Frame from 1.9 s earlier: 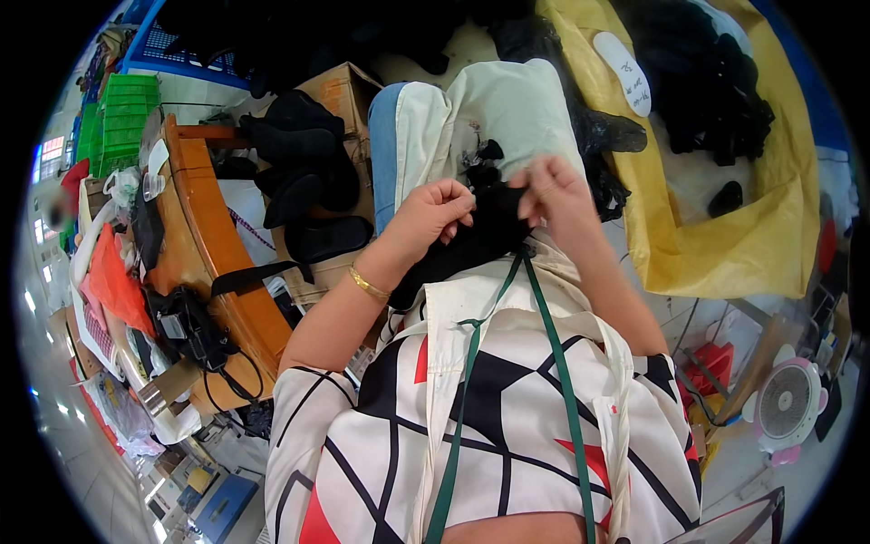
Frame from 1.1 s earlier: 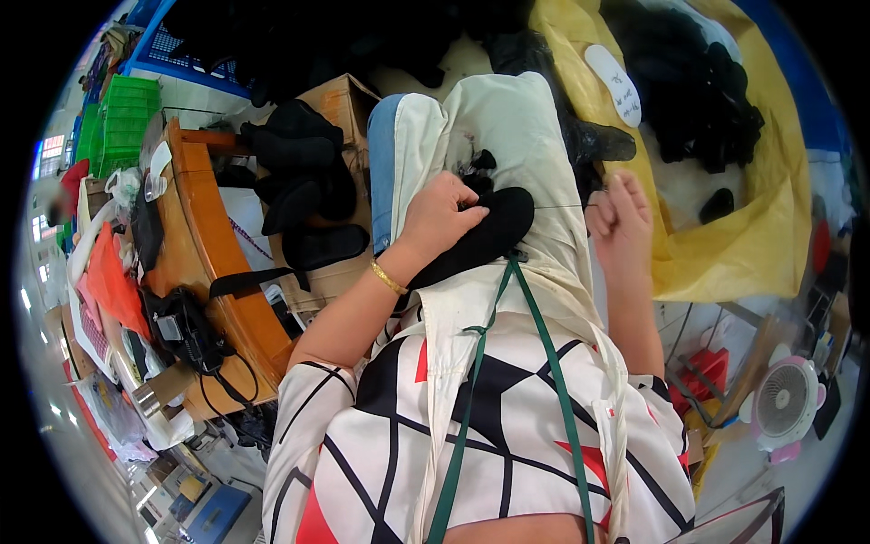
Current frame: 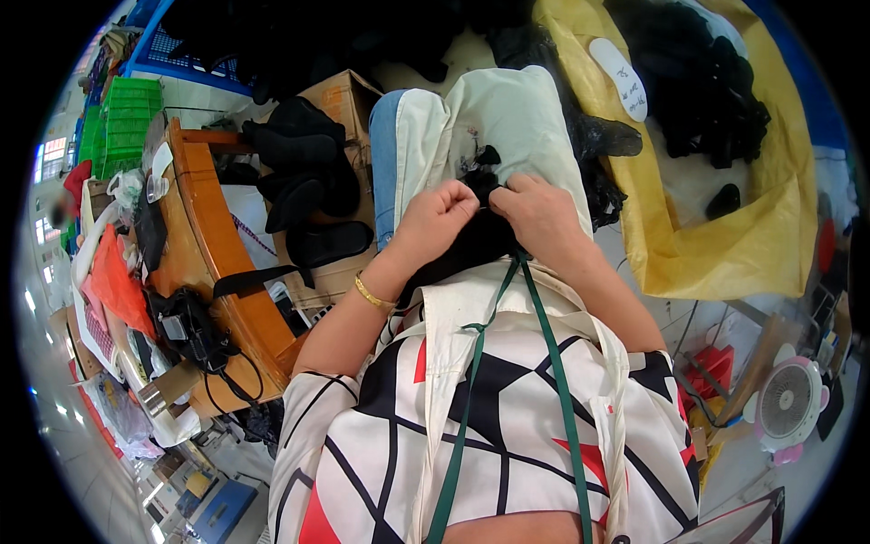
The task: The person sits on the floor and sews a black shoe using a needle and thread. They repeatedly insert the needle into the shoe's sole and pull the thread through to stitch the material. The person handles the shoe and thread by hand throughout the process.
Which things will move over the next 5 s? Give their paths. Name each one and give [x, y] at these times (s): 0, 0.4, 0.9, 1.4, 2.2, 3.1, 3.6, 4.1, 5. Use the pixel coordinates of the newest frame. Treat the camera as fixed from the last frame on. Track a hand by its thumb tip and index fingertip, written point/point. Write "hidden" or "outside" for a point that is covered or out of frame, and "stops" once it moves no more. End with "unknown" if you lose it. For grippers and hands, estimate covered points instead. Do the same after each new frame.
black cloth shoe: [470, 242] [475, 236] [480, 235] [484, 237] [475, 235] [474, 240] [473, 242] [486, 225] [452, 211]
needle with black thread: [487, 207] [530, 183] [585, 185] [597, 155] [534, 150] [534, 150] [534, 150] [551, 181] hidden
small metal thread snips: [521, 254] [521, 254] [521, 254] [521, 254] [544, 244] [508, 208] [504, 208] [516, 248] [516, 248]
left hand: [477, 204]/[473, 208] [482, 212]/[476, 219] [487, 214]/[484, 208] [499, 207]/[494, 206] [492, 190]/[490, 193] unknown
right hand: [501, 207]/[503, 204] [540, 163]/[535, 168] [603, 162]/[601, 165] [613, 121]/[607, 125] [546, 257]/[549, 244] [507, 215]/[526, 214] [505, 218]/[522, 216] [569, 160]/[566, 166] [518, 197]/[545, 212]

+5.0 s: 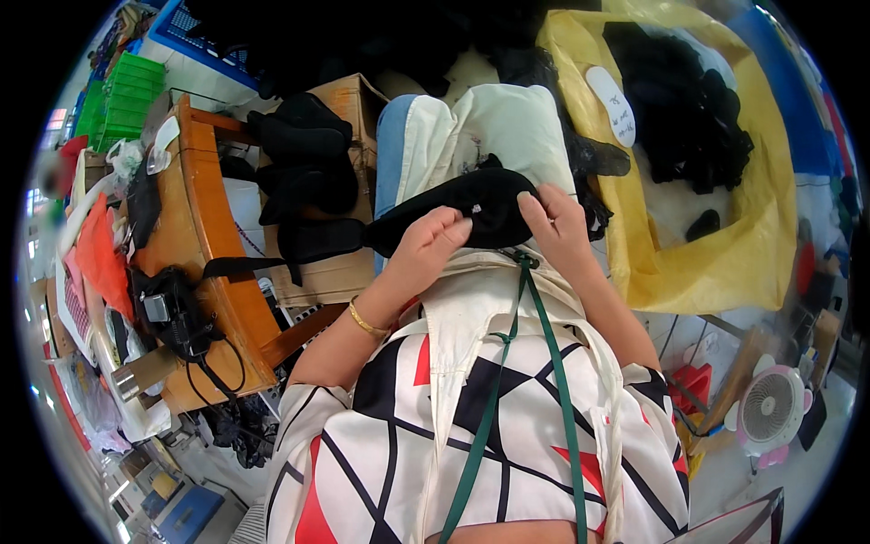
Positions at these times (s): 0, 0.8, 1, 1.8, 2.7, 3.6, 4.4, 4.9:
black cloth shoe: [455, 208] [454, 154] [452, 161] [641, 51] hidden hidden hidden hidden
needle with black thread: hidden hidden hidden hidden [514, 168] [485, 209] [480, 222] [481, 230]
small black bow with bead: hidden hidden hidden [508, 157] [489, 157] [480, 203] [482, 222] [483, 230]
left hand: [471, 237]/[460, 233] [494, 207]/[490, 166] [478, 262]/[464, 241] [460, 213]/[458, 207] [487, 179]/[489, 180] [462, 220]/[468, 202] [465, 241]/[472, 222] [467, 247]/[476, 227]
right hand: [518, 199]/[541, 216] [494, 112]/[469, 126] [483, 107]/[462, 121] [697, 100]/[679, 86] [519, 168]/[521, 155] [500, 212]/[492, 209] [495, 230]/[484, 226] [491, 241]/[484, 238]

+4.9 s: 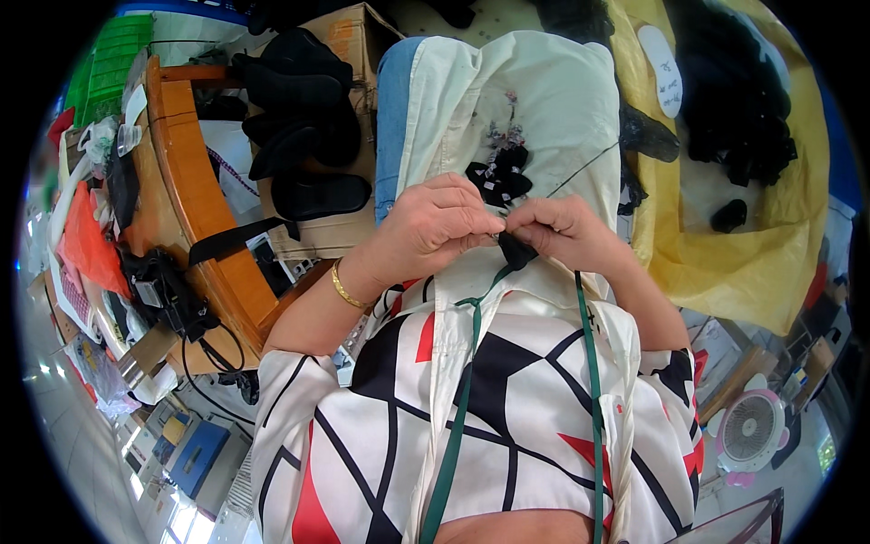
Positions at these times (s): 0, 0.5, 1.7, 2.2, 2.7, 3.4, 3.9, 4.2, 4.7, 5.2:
black cloth shoe: [281, 151] [281, 151] [281, 151] [281, 151] [281, 151] [293, 130] [419, 191] [424, 168] [422, 172] [417, 171]
needle with black thread: [506, 222] [505, 227] [479, 203] hidden hidden hidden [556, 194] [550, 176] [453, 198] [449, 166]
small black bow with bead: [513, 246] [511, 254] [466, 207] [473, 226] [453, 223] [507, 197] [562, 183] [559, 169] [436, 208] [436, 193]
left hand: [487, 244]/[502, 226] [485, 245]/[499, 231] [477, 219]/[476, 198] [491, 220]/[488, 208] [484, 218]/[478, 208] [291, 149]/[277, 138] [465, 229]/[428, 215] [451, 182]/[428, 191] [442, 181]/[450, 186] [428, 163]/[437, 165]
right hand: [516, 236]/[508, 230] [512, 237]/[508, 240] [498, 223]/[493, 209] [543, 209]/[539, 220] [610, 183]/[606, 171] [510, 202]/[514, 189] [562, 184]/[555, 186] [553, 169]/[546, 174] [450, 213]/[453, 204] [465, 179]/[461, 177]

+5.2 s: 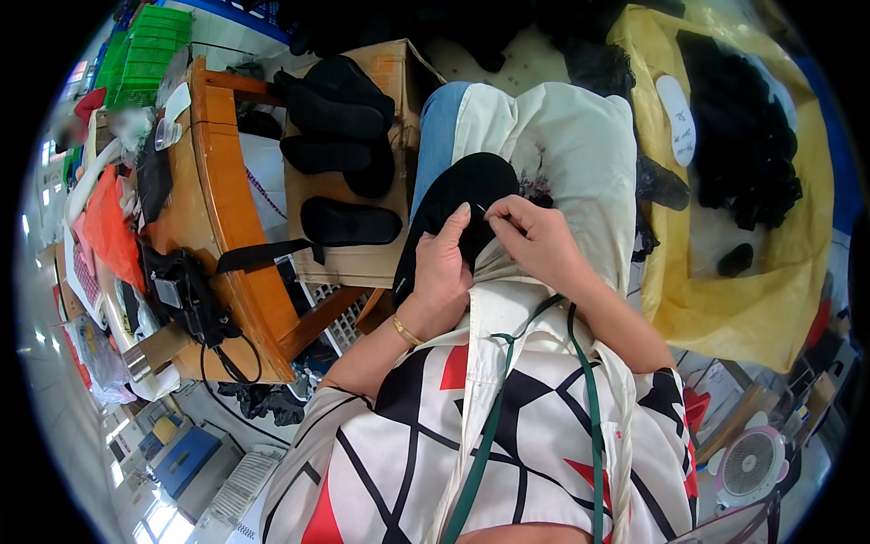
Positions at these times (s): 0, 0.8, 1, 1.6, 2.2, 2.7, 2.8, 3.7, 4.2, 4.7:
black cloth shoe: [451, 211] [453, 209] [453, 209] [455, 211] [453, 212] [450, 221] [443, 223] [515, 195] [515, 196] [510, 191]
needle with black thread: [483, 209] [483, 221] [482, 221] [486, 222] [484, 223] [485, 206] [502, 214] [633, 234] [621, 230] [541, 239]
small black bow with bead: [473, 234] [473, 239] [472, 239] [475, 243] [473, 242] [476, 237] [475, 236] [513, 214] [516, 236] [520, 242]
left hand: [464, 205]/[471, 207] [465, 205]/[476, 211] [465, 210]/[474, 207] [468, 214]/[480, 220] [461, 212]/[473, 219] [490, 225]/[497, 222] [498, 236]/[497, 236] [538, 224]/[527, 219] [526, 233]/[522, 226] [513, 227]/[520, 231]
right hand: [496, 223]/[493, 220] [497, 232]/[492, 226] [497, 232]/[491, 226] [497, 231]/[495, 227] [495, 233]/[494, 224] [504, 213]/[505, 202] [506, 220]/[506, 206] [662, 215]/[655, 221] [635, 226]/[629, 220] [554, 253]/[549, 245]

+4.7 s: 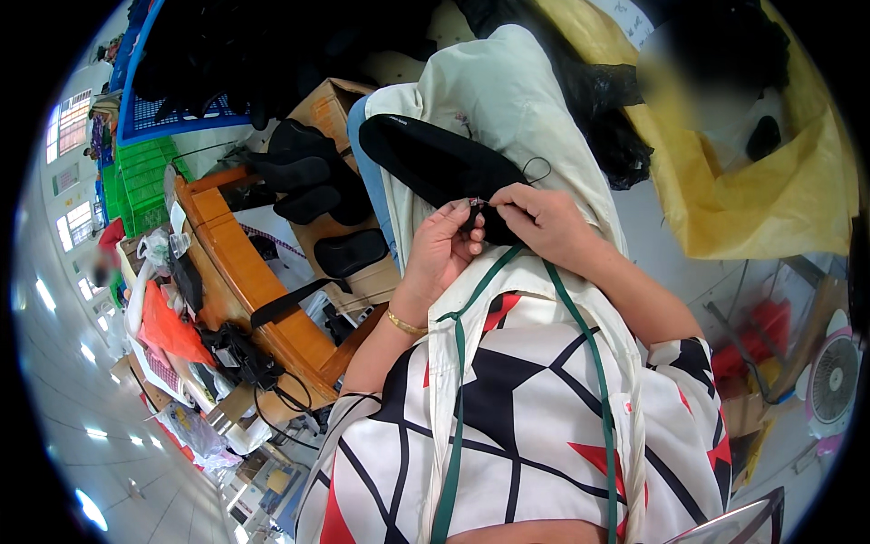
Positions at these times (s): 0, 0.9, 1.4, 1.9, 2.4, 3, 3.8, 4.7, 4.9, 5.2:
needle with black thread: [487, 203] [500, 206] [516, 203] [524, 206] [520, 201] [518, 175] [485, 181] [537, 203] [600, 193] [601, 153]
small black bow with bead: [474, 214] [495, 219] [506, 222] [513, 223] [511, 222] hidden hidden [461, 243] stops
left hand: [460, 202]/[470, 203] [480, 208]/[482, 200] [498, 209]/[498, 204] [498, 212]/[497, 206] [497, 208]/[499, 205] [511, 205]/[511, 205] [474, 209]/[472, 200] [463, 249]/[461, 236] [460, 244]/[459, 235] [459, 239]/[456, 230]
right hand: [506, 210]/[499, 204] [510, 211]/[508, 213] [513, 207]/[512, 208] [531, 213]/[517, 209] [519, 207]/[517, 206] [535, 180]/[508, 166] [482, 178]/[482, 178] [550, 149]/[546, 168] [632, 136]/[621, 153] [623, 127]/[606, 122]

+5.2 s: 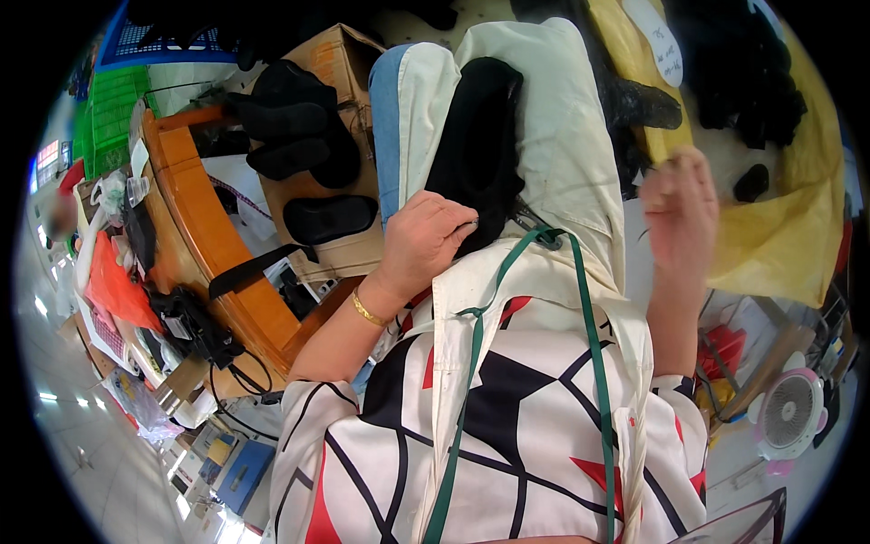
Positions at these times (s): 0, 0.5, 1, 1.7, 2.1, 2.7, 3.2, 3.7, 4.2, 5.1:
needle with black thread: [650, 177] [483, 211] [482, 210] [470, 203] [468, 198] [500, 158] [516, 154] [480, 216] [479, 215] [458, 202]
right hand: [678, 161]/[663, 151] [504, 220]/[496, 210] [504, 219]/[495, 210] [485, 206]/[489, 197] [477, 200]/[478, 193] [507, 135]/[503, 151] [534, 154]/[525, 150] [500, 225]/[494, 214] [501, 227]/[493, 217] [473, 204]/[479, 194]

